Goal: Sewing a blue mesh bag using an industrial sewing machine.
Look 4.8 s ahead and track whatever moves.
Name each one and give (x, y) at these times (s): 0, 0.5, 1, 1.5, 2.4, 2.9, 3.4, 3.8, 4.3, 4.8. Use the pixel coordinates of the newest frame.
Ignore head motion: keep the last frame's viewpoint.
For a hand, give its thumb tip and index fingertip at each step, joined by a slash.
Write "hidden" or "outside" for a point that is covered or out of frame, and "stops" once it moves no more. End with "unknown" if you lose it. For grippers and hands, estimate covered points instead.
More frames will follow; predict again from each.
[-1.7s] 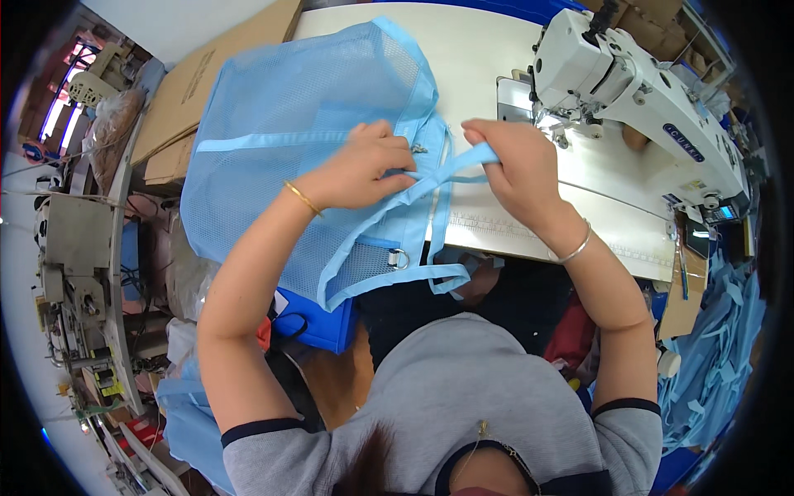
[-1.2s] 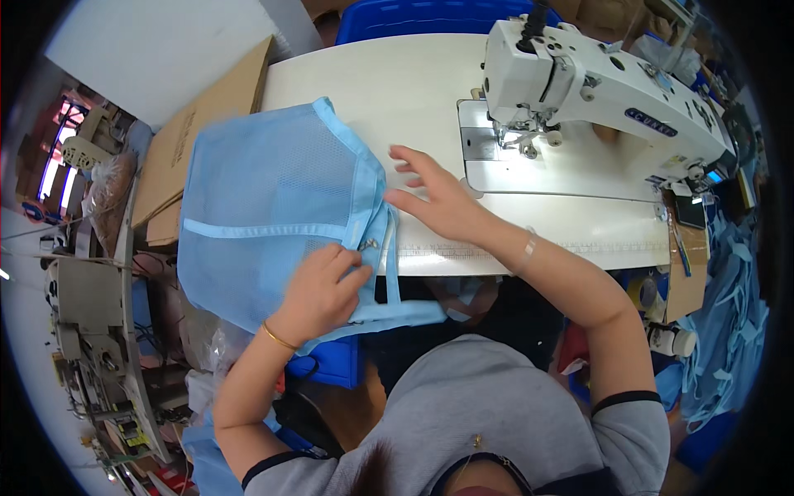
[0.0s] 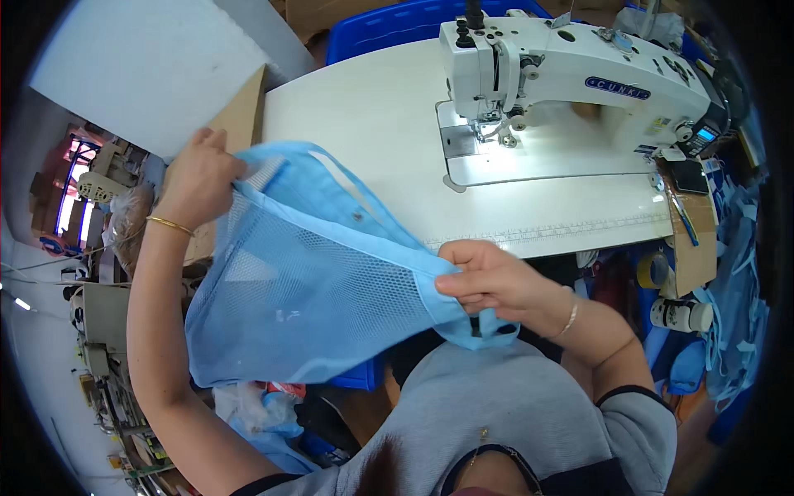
blue mesh bag: (316, 279) (302, 205) (230, 120) (368, 198) (375, 186) (394, 191) (396, 186) (389, 184) (378, 169) (372, 160)
left hand: (219, 179)/(235, 178) (267, 68)/(263, 73) outside (444, 126)/(447, 114) (469, 182)/(464, 154) (482, 170)/(459, 153) (484, 163)/(460, 149) (486, 219)/(484, 173) (479, 204)/(481, 159) (464, 254)/(486, 221)
right hand: (438, 281)/(444, 292) (378, 242)/(362, 249) (307, 183)/(295, 191) (482, 282)/(468, 288) (492, 292)/(476, 309) (493, 286)/(477, 303) (492, 283)/(477, 300) (487, 305)/(477, 324) (480, 313)/(469, 328) (478, 338)/(472, 342)

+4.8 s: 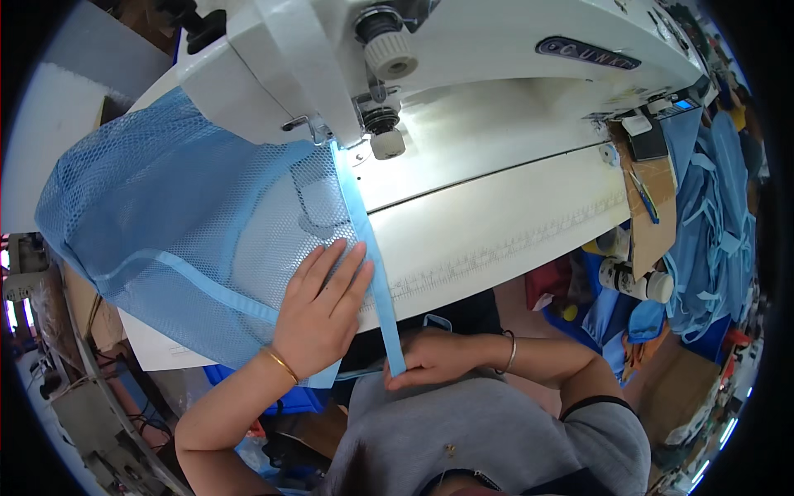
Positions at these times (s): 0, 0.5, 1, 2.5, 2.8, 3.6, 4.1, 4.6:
blue mesh bag: (205, 223) (198, 216) (193, 185) (187, 169) (180, 165) (167, 145) (166, 149) (169, 155)
left hand: (352, 312)/(369, 268) (343, 282)/(369, 250) (326, 244)/(356, 214) (377, 264)/(350, 201) (370, 273)/(351, 204) (364, 263)/(354, 203) (363, 255)/(350, 197) (360, 250)/(348, 192)
right hand: (398, 395)/(394, 392) (398, 377)/(399, 390) (380, 356)/(393, 380) (384, 389)/(377, 393) (375, 396)/(369, 398) (369, 389)/(362, 389) (361, 374)/(347, 378) (349, 372)/(321, 365)

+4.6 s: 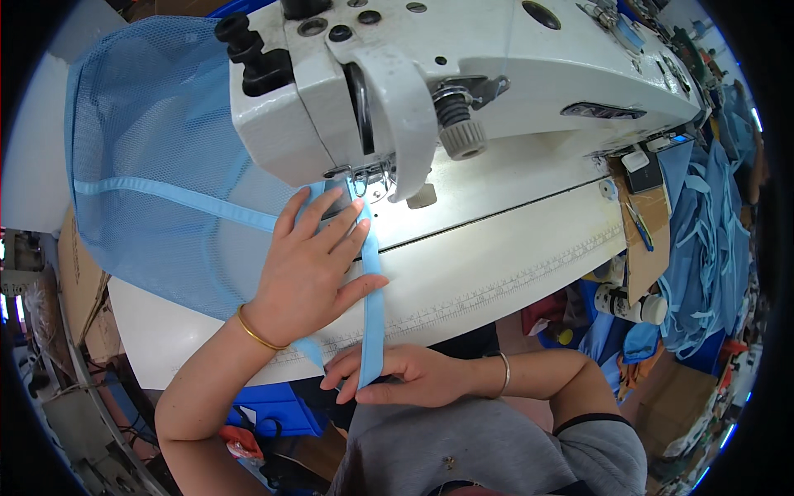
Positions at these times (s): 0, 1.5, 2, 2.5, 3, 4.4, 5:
blue mesh bag: (184, 180) (180, 204) (191, 216) (196, 271) (210, 413) (259, 393) (253, 363)
left hand: (373, 283)/(363, 228) (367, 267)/(355, 225) (229, 336)/(236, 305) (294, 339)/(313, 310) (253, 320)/(235, 293) (143, 294)/(152, 262) (393, 339)/(393, 289)
right hand: (363, 401)/(335, 394) (351, 334)/(334, 331) (314, 319)/(297, 279) (312, 396)/(307, 377) (319, 397)/(296, 390) (352, 389)/(337, 387) (409, 425)/(398, 420)

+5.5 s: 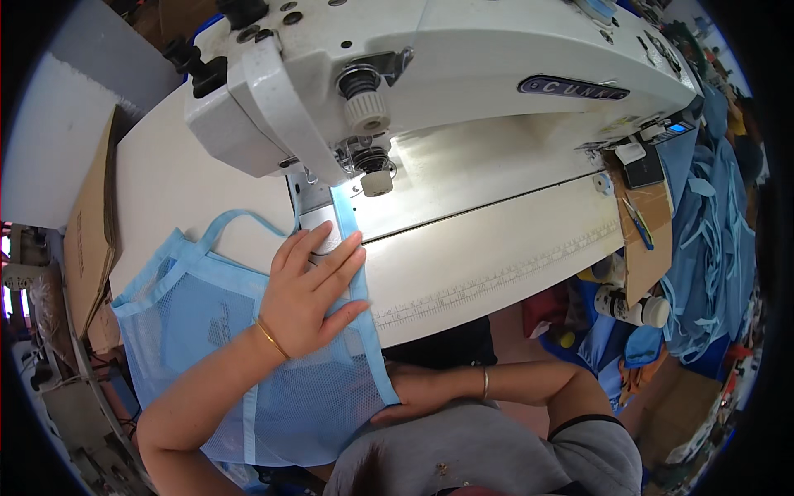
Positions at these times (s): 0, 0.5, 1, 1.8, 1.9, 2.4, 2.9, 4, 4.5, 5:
blue mesh bag: (242, 347) (249, 330) (225, 307) (236, 319) (236, 320) (241, 304) (243, 310) (230, 338) (253, 312) (243, 305)
left hand: (359, 302)/(359, 250) (349, 264)/(354, 216) (330, 310)/(331, 263) (348, 322)/(346, 269) (353, 322)/(351, 269) (353, 300)/(350, 246) (342, 264)/(340, 212) (317, 385)/(317, 349) (362, 376)/(371, 348) (350, 351)/(364, 320)
right hand: (376, 423)/(359, 404) (354, 416)/(341, 410) (358, 417)/(351, 394) (359, 438)/(351, 441) (370, 439)/(358, 442) (381, 429)/(366, 428) (371, 426)/(355, 421) (331, 448)/(320, 442) (382, 438)/(373, 431) (371, 422)/(369, 418)

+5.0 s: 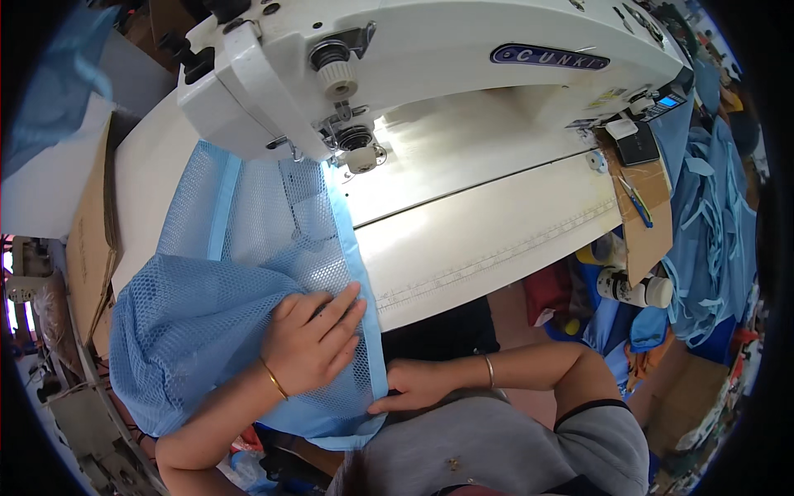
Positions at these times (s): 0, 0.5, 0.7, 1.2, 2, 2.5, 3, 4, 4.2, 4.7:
blue mesh bag: (242, 298) (229, 284) (227, 274) (215, 260) (215, 250) (192, 255) (201, 258) (205, 246) (209, 235) (199, 227)
left hand: (349, 339)/(360, 307) (340, 307)/(350, 266) (338, 293)/(348, 251) (325, 256)/(335, 212) (268, 361)/(266, 329) (254, 375)/(255, 360) (330, 318)/(321, 268) (359, 317)/(346, 248) (355, 315)/(341, 242) (341, 337)/(357, 267)
right hand: (374, 412)/(372, 409) (362, 402)/(352, 399) (363, 401)/(349, 395) (350, 402)/(327, 382) (353, 371)/(324, 331) (293, 399)/(277, 371) (374, 440)/(353, 434) (383, 375)/(383, 386) (377, 374)/(378, 385) (378, 365)/(377, 378)

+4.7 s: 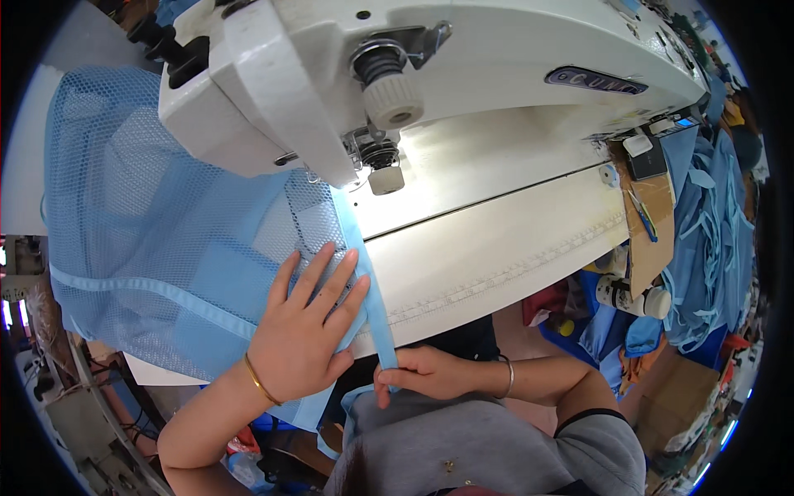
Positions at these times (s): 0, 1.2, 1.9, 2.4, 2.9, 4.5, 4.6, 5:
blue mesh bag: (192, 236) (235, 274) (171, 262) (138, 288) (100, 367) hidden (98, 369) (94, 370)
yellow and blue thread snips: (644, 216) (644, 216) (632, 200) (459, 318) (195, 350) (194, 401) (194, 401) (186, 388)
left hand: (346, 352)/(364, 282) (328, 225)/(315, 168) (272, 293)/(275, 270) (212, 329)/(217, 313) (183, 388)/(178, 383) unknown
right hand: (383, 378)/(381, 390) (373, 398)/(373, 397) (631, 210)/(640, 200) (417, 305)/(437, 255) (202, 335)/(192, 335) (218, 391)/(173, 354) (217, 390)/(172, 353) (206, 375)/(162, 339)

